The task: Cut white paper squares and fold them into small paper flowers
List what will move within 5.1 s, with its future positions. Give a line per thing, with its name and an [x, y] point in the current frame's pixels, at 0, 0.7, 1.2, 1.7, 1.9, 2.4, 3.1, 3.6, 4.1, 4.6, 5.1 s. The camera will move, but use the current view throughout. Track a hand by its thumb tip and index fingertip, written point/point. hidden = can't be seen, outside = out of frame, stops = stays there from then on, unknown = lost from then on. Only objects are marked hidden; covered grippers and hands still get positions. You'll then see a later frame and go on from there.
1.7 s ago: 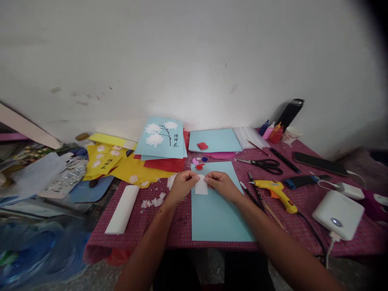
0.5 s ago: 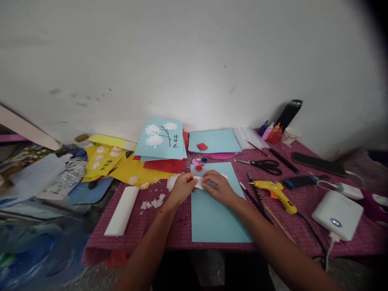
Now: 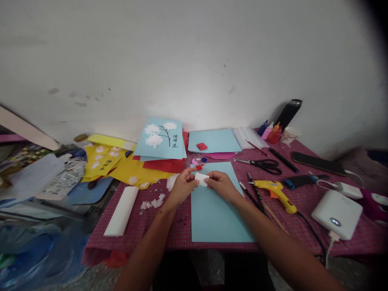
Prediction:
left hand: [200, 181]/[198, 170] [203, 183]/[203, 179] [203, 182]/[203, 184] [201, 179]/[201, 184] [200, 178]/[201, 184] [201, 182]/[202, 183] [203, 183]/[203, 184] [202, 182]/[201, 185] [203, 183]/[200, 186] [202, 180]/[203, 184] [204, 183]/[201, 187]

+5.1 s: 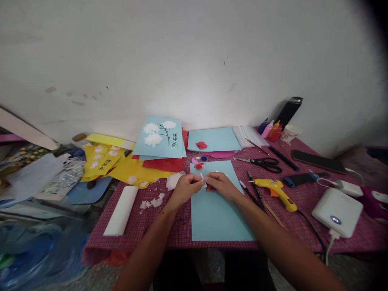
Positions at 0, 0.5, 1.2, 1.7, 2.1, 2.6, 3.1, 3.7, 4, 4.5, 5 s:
left hand: [203, 182]/[201, 186] [206, 185]/[201, 187] [202, 181]/[202, 184] [200, 180]/[200, 183] [198, 180]/[199, 182] [202, 180]/[202, 182] [204, 181]/[203, 182] [198, 177]/[198, 181] [199, 178]/[199, 181] [202, 181]/[201, 183] [199, 179]/[198, 178]

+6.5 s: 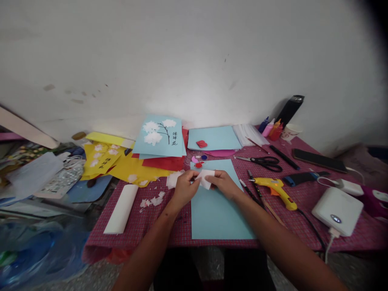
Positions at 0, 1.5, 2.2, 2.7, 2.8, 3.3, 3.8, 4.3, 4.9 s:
layered white tissue paper square: [206, 178] [209, 169] [207, 172] [206, 177] [207, 177] [196, 172] [201, 176] [202, 174] [201, 177]
white tissue paper square: hidden [193, 172] [182, 177] hidden hidden hidden hidden hidden hidden
left hand: [200, 178]/[201, 178] [189, 171]/[190, 173] [186, 175]/[192, 172] [205, 180]/[207, 177] [204, 178]/[207, 177] [195, 172]/[197, 175] [201, 175]/[200, 181] [201, 174]/[201, 179] [202, 176]/[199, 184]
right hand: [206, 177]/[205, 181] [211, 170]/[211, 177] [208, 172]/[208, 178] [210, 170]/[205, 181] [210, 170]/[206, 180] [205, 178]/[208, 182] [204, 177]/[206, 180] [207, 172]/[208, 180] [206, 179]/[207, 178]

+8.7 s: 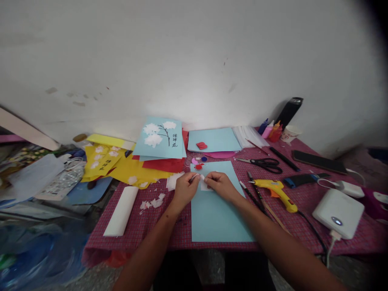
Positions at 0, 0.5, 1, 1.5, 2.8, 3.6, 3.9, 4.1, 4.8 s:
white tissue paper square: hidden [195, 174] [189, 169] [182, 177] hidden hidden hidden hidden hidden
left hand: [199, 177]/[201, 178] [197, 175]/[199, 178] [188, 171]/[189, 171] [179, 180]/[182, 176] [200, 178]/[200, 180] [196, 176]/[196, 177] [194, 176]/[194, 177] [192, 176]/[192, 176] [203, 183]/[205, 181]
right hand: [205, 179]/[209, 185] [208, 176]/[210, 182] [212, 173]/[212, 177] [210, 171]/[211, 178] [205, 177]/[209, 182] [208, 178]/[212, 182] [209, 179]/[213, 182] [211, 179]/[213, 181] [206, 177]/[206, 184]

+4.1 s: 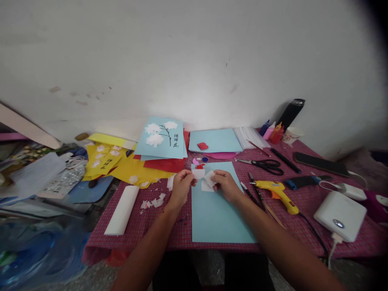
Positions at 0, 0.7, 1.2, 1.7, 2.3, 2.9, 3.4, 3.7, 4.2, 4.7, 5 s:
layered white tissue paper square: [209, 178] [205, 179] [194, 173] [183, 177] hidden hidden hidden hidden hidden hidden hidden
layered white tissue paper square: [207, 188] [207, 188] [207, 188] [206, 186] [203, 179] [204, 180] [204, 179] [204, 179] [203, 176] stops
left hand: [193, 176]/[193, 177] [204, 184]/[206, 181] [190, 173]/[191, 173] [175, 180]/[177, 182] [204, 181]/[204, 177] [201, 178]/[202, 181] [201, 177]/[201, 183] [201, 177]/[201, 184] [201, 177]/[201, 183] [201, 176]/[201, 183] [200, 176]/[197, 173]

